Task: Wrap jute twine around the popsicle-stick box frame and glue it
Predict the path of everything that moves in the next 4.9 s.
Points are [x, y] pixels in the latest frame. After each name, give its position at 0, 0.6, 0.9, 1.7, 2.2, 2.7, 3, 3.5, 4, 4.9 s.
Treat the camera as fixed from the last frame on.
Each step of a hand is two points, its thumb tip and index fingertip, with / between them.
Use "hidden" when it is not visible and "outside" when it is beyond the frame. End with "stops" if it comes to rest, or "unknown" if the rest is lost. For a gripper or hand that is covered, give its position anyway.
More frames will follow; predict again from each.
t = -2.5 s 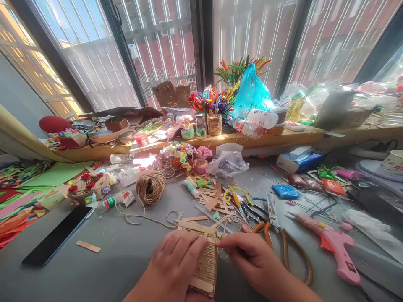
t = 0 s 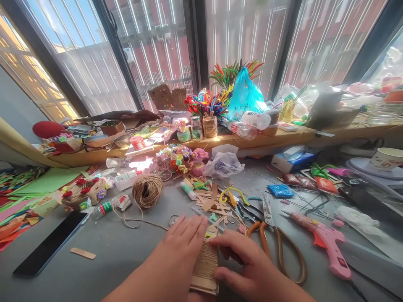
left hand: [207, 301]/[212, 223] [200, 299]/[193, 223] [187, 301]/[179, 225] [205, 289]/[216, 227] [208, 297]/[192, 223] [189, 288]/[181, 226] [189, 292]/[184, 228] [192, 291]/[186, 223] [211, 291]/[223, 227] [191, 296]/[181, 226]
right hand: [213, 273]/[207, 246] [224, 244]/[217, 251] [227, 241]/[219, 246] [222, 256]/[214, 259] [226, 243]/[217, 249] [226, 240]/[217, 243] [228, 239]/[219, 241] [225, 245]/[219, 247] [224, 244]/[217, 247] [229, 244]/[218, 246]

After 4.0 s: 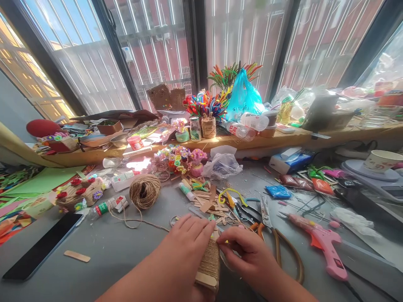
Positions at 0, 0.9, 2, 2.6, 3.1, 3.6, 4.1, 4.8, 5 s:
twine-wrapped popsicle-stick box: [208, 262] [195, 264] [204, 261] [205, 262] [208, 261] stops
pink hot glue gun: [322, 236] [322, 236] [322, 236] [322, 236] [322, 236] [322, 236] [320, 235] [307, 226] [283, 236]
left hand: [209, 294]/[221, 228] [189, 300]/[179, 228] outside/[209, 221] outside/[204, 246] outside/[213, 247] outside/[212, 250] outside/[212, 249] outside/[213, 248] outside/[212, 248]
right hand: [221, 246]/[214, 249] [227, 246]/[216, 248] [223, 247]/[214, 249] [226, 245]/[217, 251] [227, 245]/[217, 249] [321, 246]/[323, 242] [319, 249]/[329, 260] [307, 251]/[302, 235] [277, 260]/[267, 241]

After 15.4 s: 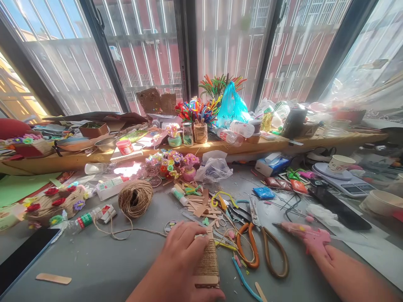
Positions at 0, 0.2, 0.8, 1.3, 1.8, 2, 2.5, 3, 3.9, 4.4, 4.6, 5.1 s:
twine-wrapped popsicle-stick box: [207, 262] [207, 262] [207, 262] [208, 262] [208, 263] [207, 264] [206, 267] [207, 267] [197, 270] [195, 277] stops
left hand: [220, 301]/[212, 247] outside/[212, 247] outside/[213, 245] outside/[214, 243] outside/[214, 244] outside/[214, 245] outside/[213, 248] outside/[214, 246] [192, 234]/[189, 225] [204, 245]/[196, 249] stops

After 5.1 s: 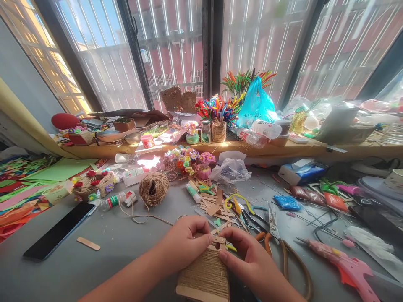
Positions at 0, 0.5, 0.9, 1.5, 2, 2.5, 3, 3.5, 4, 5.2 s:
twine-wrapped popsicle-stick box: [204, 271] [204, 270] [204, 270] [201, 269] [202, 258] [200, 248] [203, 245] [203, 244] [203, 243] [203, 240]
left hand: [212, 240]/[204, 243] [212, 237]/[204, 242] [212, 237]/[205, 242] [202, 235]/[200, 231] [204, 282]/[189, 266] [194, 275]/[183, 277] [203, 275]/[196, 276] [203, 266]/[192, 277] [202, 269]/[209, 275] [201, 261]/[208, 269]
right hand: [217, 251]/[215, 241] [216, 249]/[212, 240] [217, 248]/[211, 237] [218, 254]/[214, 240] [222, 271]/[213, 256] [217, 277]/[210, 276] stops

